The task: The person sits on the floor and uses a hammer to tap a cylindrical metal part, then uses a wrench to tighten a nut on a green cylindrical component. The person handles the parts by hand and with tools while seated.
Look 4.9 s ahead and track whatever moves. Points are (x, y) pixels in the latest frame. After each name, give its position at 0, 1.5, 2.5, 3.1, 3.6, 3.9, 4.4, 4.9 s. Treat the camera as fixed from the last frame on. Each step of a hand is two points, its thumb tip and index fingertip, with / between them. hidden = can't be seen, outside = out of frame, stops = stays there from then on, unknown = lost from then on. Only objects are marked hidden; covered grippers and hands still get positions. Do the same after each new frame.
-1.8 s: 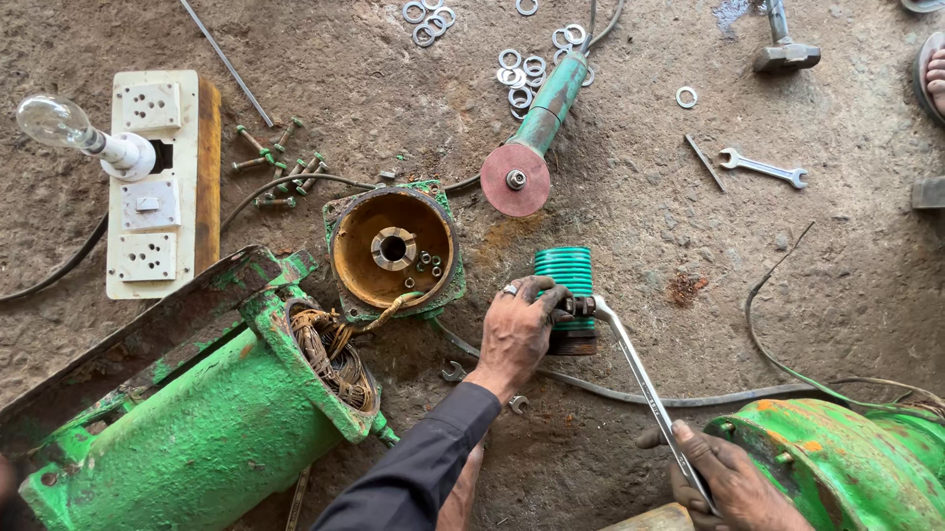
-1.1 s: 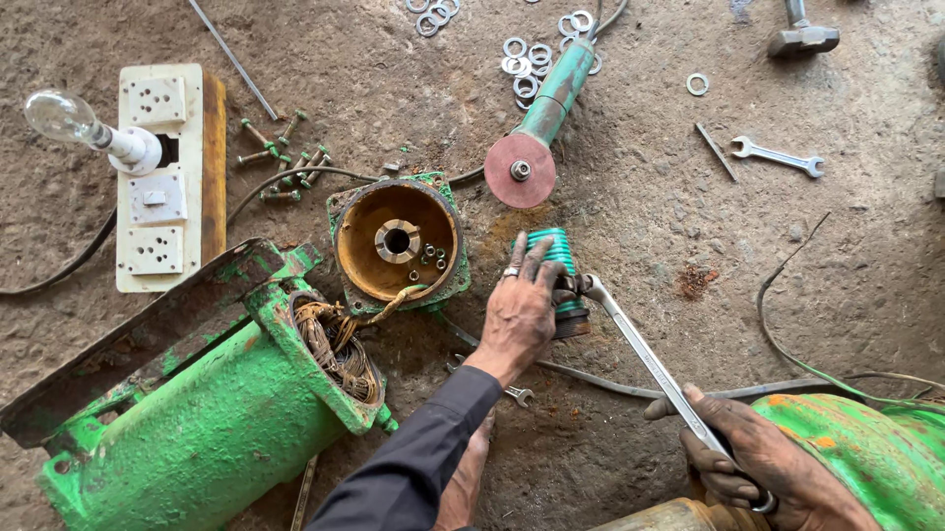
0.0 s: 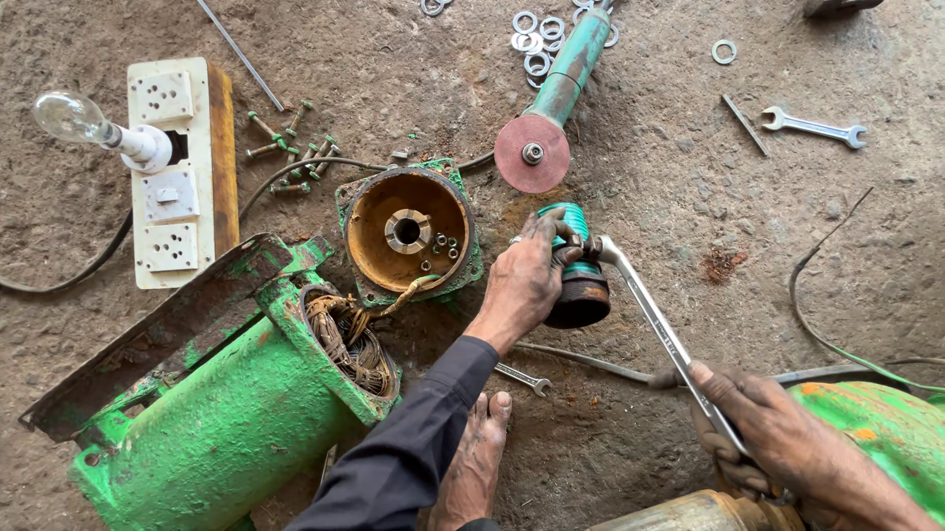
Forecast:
green ribbed hose piece with metal fitting and clamp: (570, 264) (566, 290) (570, 272) (567, 276) (592, 272) (594, 248) (593, 260) (606, 280)
long silver double-ended ring spanner: (684, 364) (644, 398) (622, 376) (619, 376) (654, 365) (634, 324) (669, 335) (798, 348)
left hand: (565, 256)/(560, 215) (575, 351)/(580, 270) (573, 332)/(579, 242) (572, 332)/(577, 244) (593, 301)/(589, 212) (568, 239)/(575, 192) (578, 241)/(588, 205) (618, 291)/(622, 248)
right hand: (696, 375)/(672, 394) (651, 455)/(657, 432) (624, 431)/(635, 412) (622, 426)/(632, 414) (650, 397)/(667, 403) (631, 366)/(648, 364) (662, 358)/(688, 364) (763, 353)/(785, 373)

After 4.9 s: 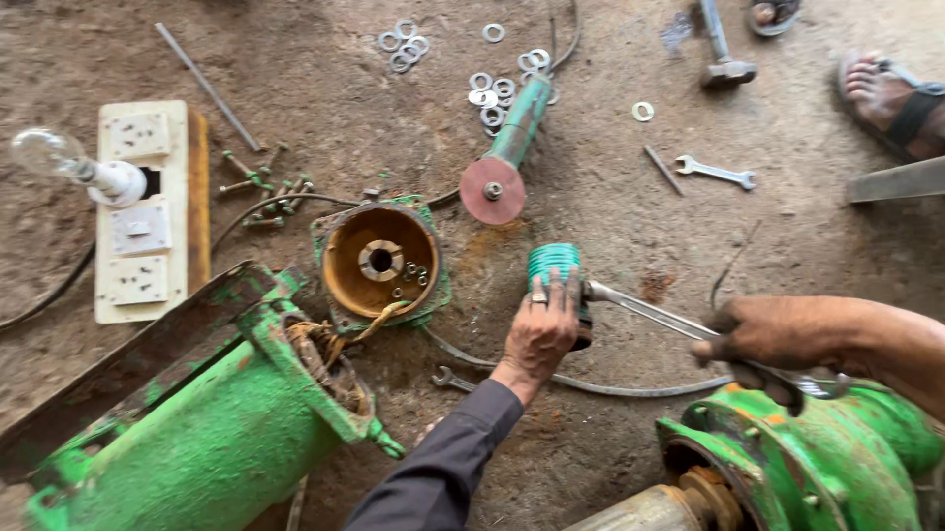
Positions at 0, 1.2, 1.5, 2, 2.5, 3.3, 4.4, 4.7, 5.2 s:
green ribbed hose piece with metal fitting and clamp: (558, 295) (547, 302) (556, 307) (544, 309) (513, 300) (489, 310) (537, 306) stops
long silver double-ended ring spanner: (715, 339) (650, 387) (643, 409) (567, 429) (549, 430) (570, 385) (574, 416) (563, 413) (558, 412)
left hand: (568, 305)/(570, 266) (560, 311)/(576, 287) (553, 330)/(574, 285) (515, 334)/(537, 281) (570, 272)/(561, 263) (502, 238)/(479, 249) (518, 331)/(499, 313) (513, 328)/(501, 313) (523, 330)/(513, 306)
right hand: (689, 346)/(707, 363) (667, 414)/(677, 407) (651, 441)/(662, 437) (541, 440)/(551, 431) (533, 445)/(547, 426) (575, 425)/(576, 413) (574, 465)/(577, 439) (560, 461)/(566, 433) (542, 458)/(561, 422)

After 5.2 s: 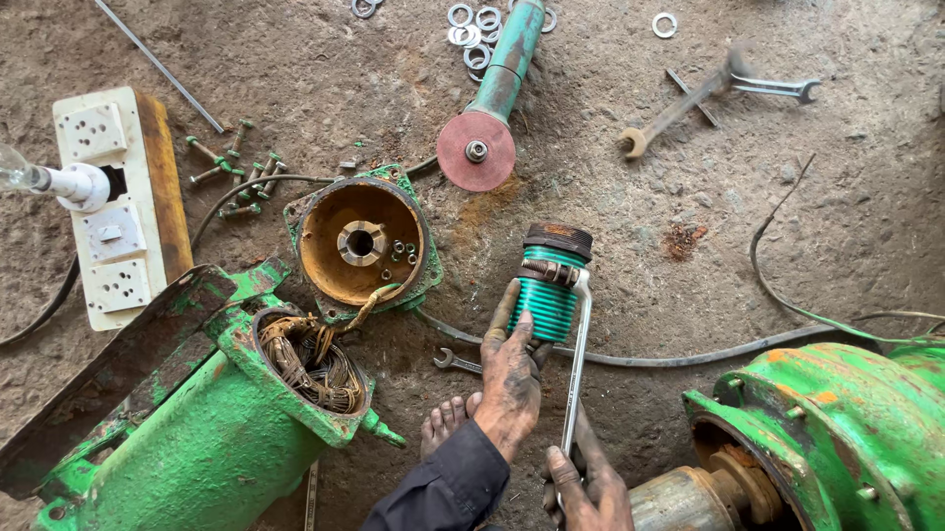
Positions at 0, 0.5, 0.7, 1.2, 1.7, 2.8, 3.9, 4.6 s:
green ribbed hose piece with metal fitting and clamp: (551, 282) (552, 284) (557, 284) (564, 287) (565, 289) (574, 290) (559, 210) (566, 248)
long silver double-ended ring spanner: (573, 397) (593, 399) (614, 409) (665, 415) (670, 418) (673, 429) (727, 191) (731, 374)
left hand: (525, 312)/(516, 282) (540, 316)/(539, 291) (551, 320)/(551, 294) (560, 322)/(562, 296) (558, 324)/(560, 299) (563, 328)/(569, 303) (553, 249)/(551, 185) (572, 252)/(581, 205)
right hand: (554, 450)/(579, 405) (582, 450)/(594, 410) (615, 455)/(616, 420) (678, 448)/(666, 428) (673, 452)/(674, 432) (675, 465)/(682, 431) (776, 261)/(746, 222) (714, 418)/(696, 406)

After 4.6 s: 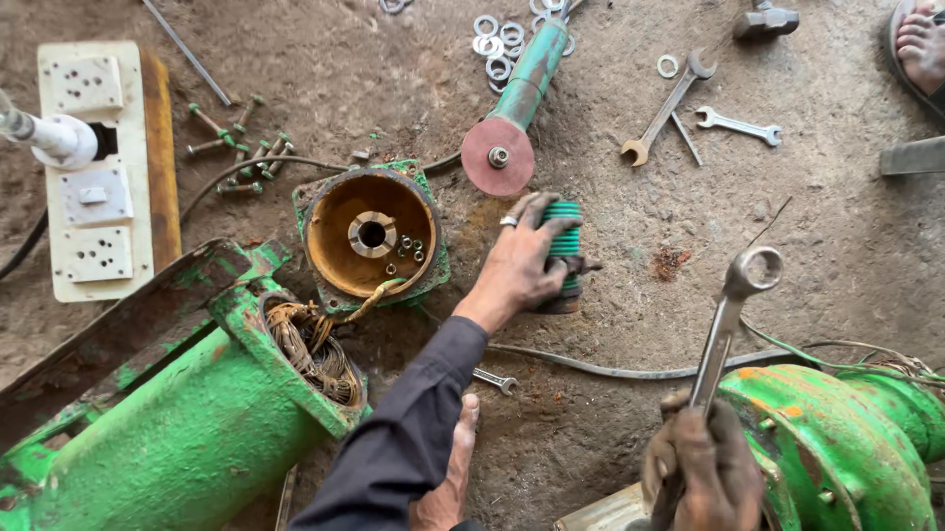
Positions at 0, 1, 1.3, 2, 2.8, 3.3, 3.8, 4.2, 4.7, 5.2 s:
green ribbed hose piece with metal fitting and clamp: (558, 257) (558, 248) (561, 244) (568, 245) (583, 244) (581, 245) (584, 243) (588, 243) (584, 242) (579, 244)
long silver double-ended ring spanner: (706, 383) (588, 376) (569, 369) (620, 367) (631, 347) (642, 349) (667, 342) (633, 342) (674, 344) (782, 312)
left hand: (563, 261)/(577, 218) (561, 266)/(583, 241) (566, 246)/(580, 237) (589, 247)/(602, 213) (599, 231)/(619, 194) (600, 231)/(622, 193) (601, 231)/(624, 197) (638, 251)/(606, 207) (620, 229)/(596, 208) (610, 228)/(598, 200)
right hand: (690, 423)/(671, 412) (589, 366)/(578, 342) (568, 364)/(568, 336) (617, 361)/(607, 338) (629, 335)/(616, 318) (641, 343)/(627, 327) (661, 338)/(643, 323) (632, 337)/(616, 324) (701, 326)/(665, 330) (769, 287)/(734, 287)

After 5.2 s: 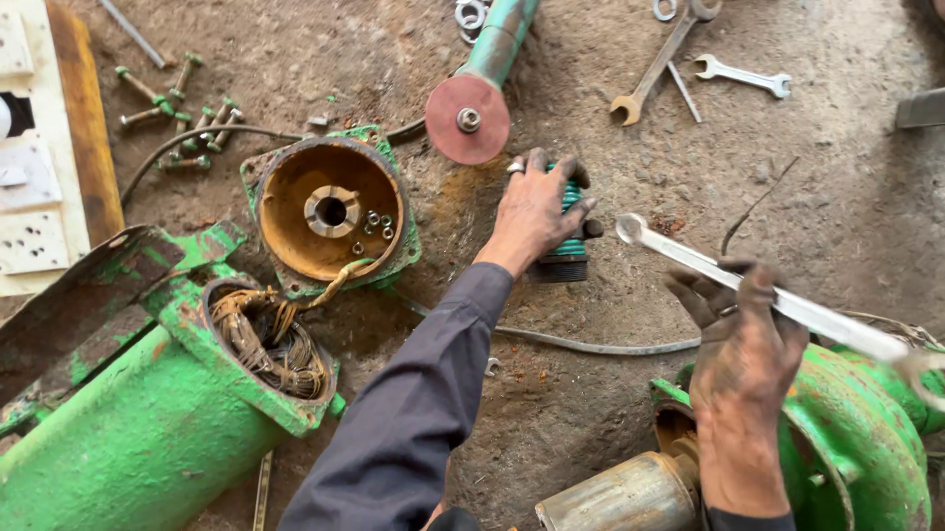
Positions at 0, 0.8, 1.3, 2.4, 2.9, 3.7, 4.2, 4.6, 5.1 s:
green ribbed hose piece with metal fitting and clamp: (560, 223) (558, 227) (556, 224) (553, 239) (550, 230) (528, 232) (525, 238) (510, 258) (503, 278)
long silver double-ended ring spanner: (775, 301) (680, 310) (658, 311) (596, 356) (573, 339) (708, 274) (681, 359) (748, 327) (721, 224)
left hand: (592, 205)/(579, 174) (597, 225)/(576, 182) (592, 224)/(578, 181) (595, 198)/(567, 188) (584, 184)/(559, 177) (541, 179)/(522, 168) (533, 177)/(519, 170) (466, 233)/(458, 230) (499, 334)/(433, 299)
right hand: (761, 274)/(723, 272) (685, 300)/(669, 298) (643, 283)/(651, 281) (591, 331)/(588, 333) (570, 318)/(574, 316) (697, 267)/(690, 265) (656, 364)/(659, 340) (791, 340)/(759, 324) (759, 243)/(716, 228)

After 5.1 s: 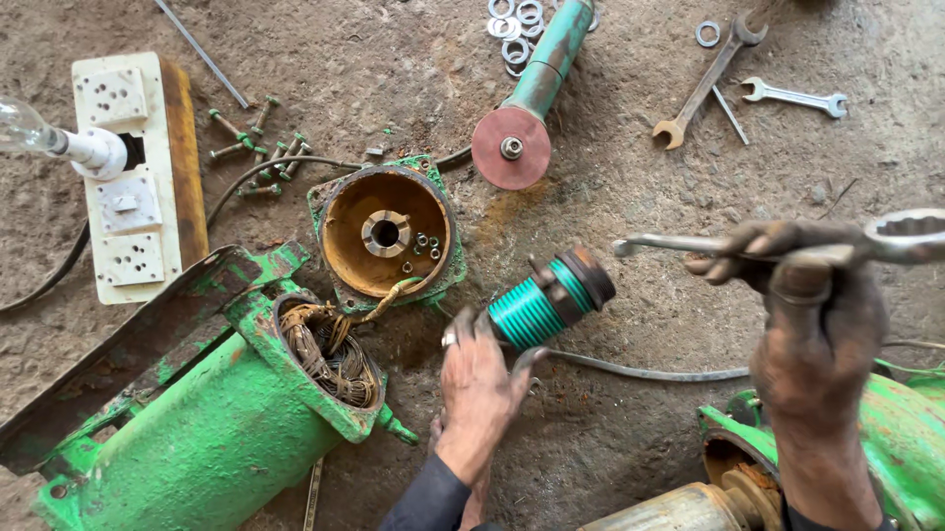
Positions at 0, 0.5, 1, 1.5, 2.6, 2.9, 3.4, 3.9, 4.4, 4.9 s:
green ribbed hose piece with metal fitting and clamp: (551, 299) (559, 300) (577, 310) (574, 308) (572, 310) (579, 313) (569, 311) (575, 309) (560, 302) (573, 260)
long silver double-ended ring spanner: (768, 248) (708, 195) (675, 277) (643, 351) (645, 272) (607, 245) (646, 251) (665, 307) (558, 392) (533, 372)
left hand: (546, 354)/(482, 318) (553, 346)/(491, 300) (561, 341)/(538, 268) (567, 345)/(557, 278) (570, 344)/(552, 250) (548, 252)/(549, 261) (569, 266)/(569, 252) (540, 245)/(549, 268) (569, 230)/(563, 246) (594, 175)/(589, 198)
right hand: (807, 267)/(765, 252) (720, 205)/(696, 193) (711, 288)/(684, 275) (676, 378)/(672, 369) (667, 236)/(656, 227) (603, 191)/(597, 174) (680, 167)/(669, 153) (680, 309)/(676, 274) (585, 438)/(557, 402) (531, 400)/(516, 400)

